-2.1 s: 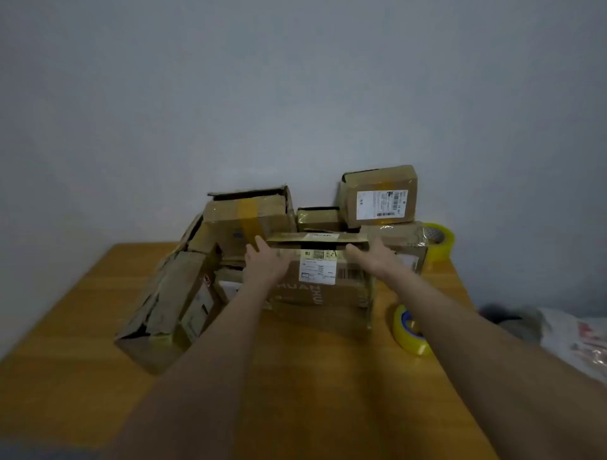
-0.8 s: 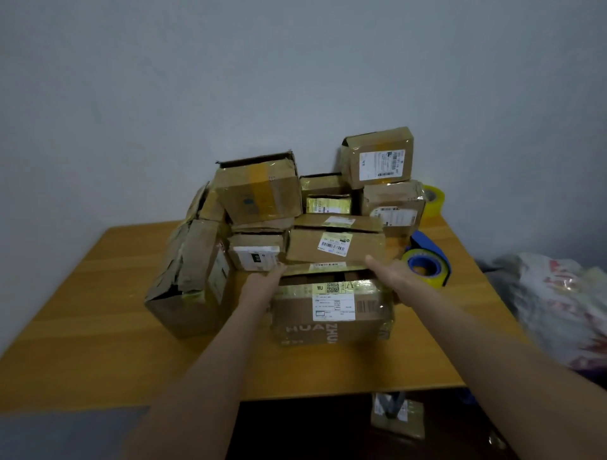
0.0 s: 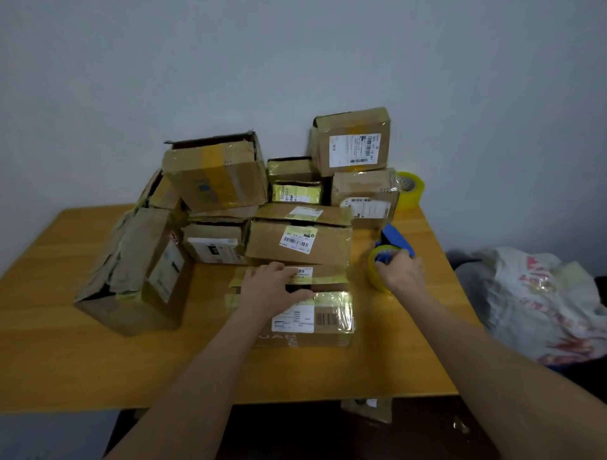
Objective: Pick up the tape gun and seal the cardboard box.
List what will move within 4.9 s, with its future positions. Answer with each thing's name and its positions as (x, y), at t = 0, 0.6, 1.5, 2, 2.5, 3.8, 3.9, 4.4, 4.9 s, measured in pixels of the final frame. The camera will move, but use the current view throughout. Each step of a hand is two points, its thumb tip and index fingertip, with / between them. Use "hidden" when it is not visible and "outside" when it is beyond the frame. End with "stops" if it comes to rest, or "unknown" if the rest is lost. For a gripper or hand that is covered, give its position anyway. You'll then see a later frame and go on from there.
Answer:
blue tape gun with yellowish tape roll: (390, 255) (386, 263) (306, 251) (300, 270) (302, 265) (288, 277) (293, 279) stops
left hand: (312, 288)/(295, 267) (311, 290)/(297, 268) (276, 300)/(274, 272) (246, 261)/(241, 252) (257, 263)/(261, 269) (232, 272)/(233, 279) (212, 277)/(214, 285) (216, 287)/(216, 296) (239, 300)/(232, 269)
right hand: (378, 261)/(392, 264) (393, 269)/(402, 279) (321, 256)/(319, 237) (302, 272)/(304, 250) (309, 274)/(303, 245) (293, 289)/(284, 252) (297, 287)/(288, 251) (297, 289)/(291, 252) (294, 291)/(289, 256)

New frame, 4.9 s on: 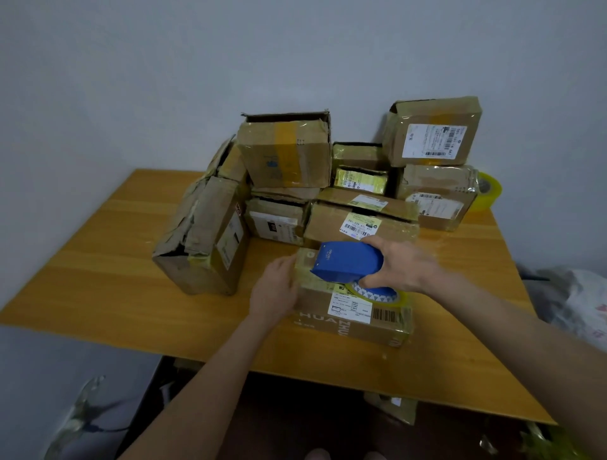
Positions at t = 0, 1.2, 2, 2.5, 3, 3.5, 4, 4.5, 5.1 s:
ZHUAN-printed cardboard box with white label: (351, 304) (350, 299) (351, 293) (348, 294) (349, 294) (354, 291) (346, 287) (342, 286) (338, 287)
blue tape gun with yellowish tape roll: (358, 270) (395, 281) (443, 293) (439, 298) (442, 297) (459, 302) (453, 305) (458, 307) (459, 316)
left hand: (297, 279)/(293, 248) (351, 325)/(338, 265) (352, 324)/(341, 266) (388, 330)/(373, 273) (382, 330)/(373, 274) (410, 339)/(391, 274) (395, 330)/(380, 270) (391, 332)/(379, 271) (389, 332)/(385, 275)
right hand: (357, 280)/(355, 243) (385, 288)/(380, 254) (445, 308)/(440, 272) (433, 313)/(426, 273) (440, 312)/(424, 275) (462, 319)/(445, 286) (458, 322)/(438, 281) (468, 326)/(445, 284) (456, 327)/(443, 296)

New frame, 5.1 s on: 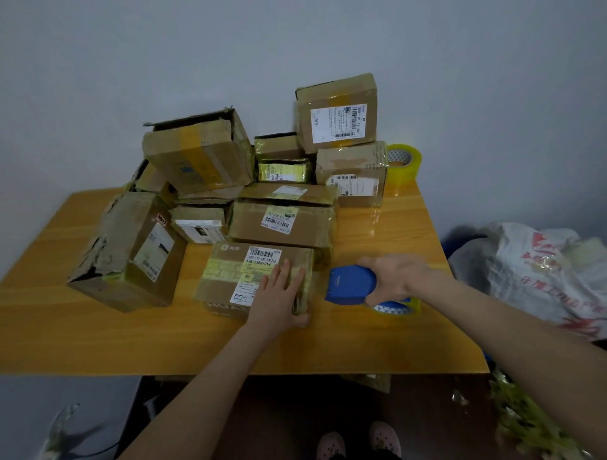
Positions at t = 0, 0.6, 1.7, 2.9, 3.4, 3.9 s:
ZHUAN-printed cardboard box with white label: (255, 281) (255, 278) (256, 272) (204, 288) (209, 289) (209, 280)
blue tape gun with yellowish tape roll: (367, 289) (346, 282) (366, 253) (244, 272) (251, 262) (251, 255)
left hand: (310, 316)/(302, 262) (310, 314)/(305, 262) (312, 285)/(291, 254) (195, 296)/(172, 275) (208, 341)/(193, 280) (208, 295)/(191, 265)
right hand: (362, 300)/(355, 272) (340, 293)/(332, 267) (354, 259)/(357, 240) (228, 280)/(241, 251) (240, 276)/(251, 244) (251, 274)/(250, 241)

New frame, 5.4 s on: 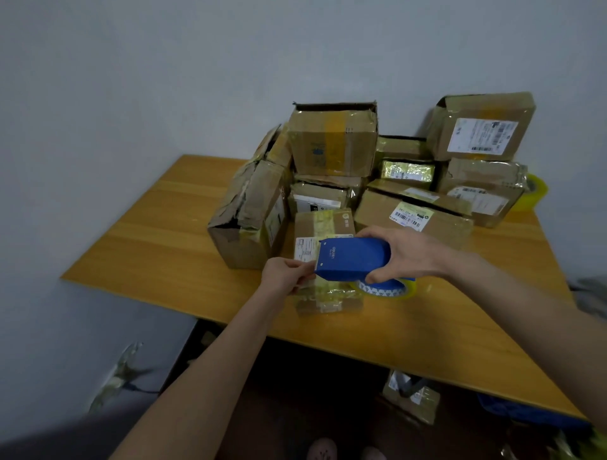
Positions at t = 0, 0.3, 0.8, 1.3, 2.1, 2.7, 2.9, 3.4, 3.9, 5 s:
blue tape gun with yellowish tape roll: (364, 266) (370, 282) (412, 283) (411, 282) (401, 285) (401, 290) (403, 290) (412, 288) (421, 289) (421, 294)
left hand: (313, 262)/(311, 265) (308, 275)/(307, 282) (272, 286)/(272, 293) (276, 289)/(277, 298) (288, 291)/(272, 274) (338, 307)/(354, 274) (334, 313)/(347, 275) (334, 311)/(347, 275) (338, 310)/(353, 272) (342, 313)/(355, 272)
right hand: (363, 278)/(353, 238) (370, 294)/(355, 251) (413, 292)/(395, 258) (414, 293)/(396, 259) (401, 295)/(385, 263) (397, 301)/(388, 266) (403, 303)/(387, 266) (420, 302)/(396, 265) (430, 304)/(407, 269) (423, 306)/(405, 279)

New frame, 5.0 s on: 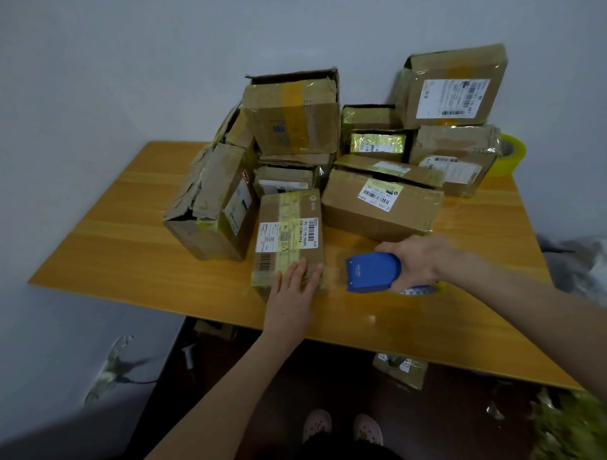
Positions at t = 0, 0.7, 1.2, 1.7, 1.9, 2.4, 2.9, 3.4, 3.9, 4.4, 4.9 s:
ZHUAN-printed cardboard box with white label: (288, 242) (288, 242) (289, 242) (289, 242) (288, 240) (289, 242) (291, 242) (291, 242) (290, 239) (290, 240) (274, 243)
blue tape gun with yellowish tape roll: (386, 274) (365, 274) (409, 267) (407, 277) (399, 280) (381, 274) stops
left hand: (308, 299)/(318, 257) (313, 298)/(322, 258) (322, 298)/(312, 253) (318, 299)/(309, 255) (306, 288)/(299, 255) (257, 274)/(257, 261) (270, 278)/(255, 266) (272, 287)/(256, 273) (280, 282)/(252, 252) (273, 269)/(260, 253) (287, 283)/(245, 235)
right hand: (387, 286)/(371, 259) (352, 284)/(348, 255) (390, 260)/(402, 259) (399, 258)/(412, 272) (371, 242)/(382, 226) (306, 270)/(314, 258) (307, 272)/(318, 256) (308, 280)/(326, 257) (296, 283)/(317, 233) (303, 284)/(314, 241) (301, 279)/(295, 273)

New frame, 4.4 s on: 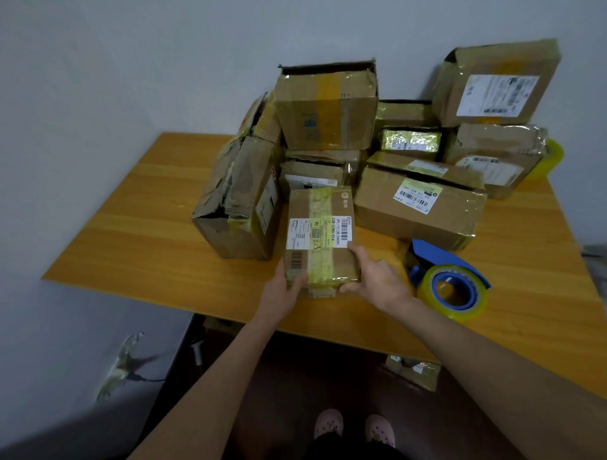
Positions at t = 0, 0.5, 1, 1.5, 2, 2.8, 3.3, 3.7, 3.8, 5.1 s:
ZHUAN-printed cardboard box with white label: (321, 240) (305, 243) (305, 258) (349, 261) (342, 252) (337, 242) (336, 241) (327, 238) (317, 234) (334, 246)
blue tape gun with yellowish tape roll: (447, 280) (447, 280) (447, 280) (447, 280) (447, 280) (427, 296) (433, 296) (449, 313) (473, 313) (405, 249)
left hand: (307, 271)/(291, 253) (324, 286)/(276, 234) (300, 288)/(278, 242) (309, 252)/(296, 216) (334, 266)/(321, 257) (350, 292)/(346, 233) (343, 286)/(343, 229) (327, 286)/(331, 231) (309, 278)/(315, 229) (339, 228)/(345, 243)
right hand: (339, 287)/(349, 243) (339, 283)/(331, 275) (338, 215)/(357, 199) (360, 262)/(368, 222) (359, 255)/(383, 265) (431, 289)/(435, 285) (427, 288)/(438, 281) (446, 309)/(444, 297) (466, 308)/(458, 295) (399, 267)/(391, 231)

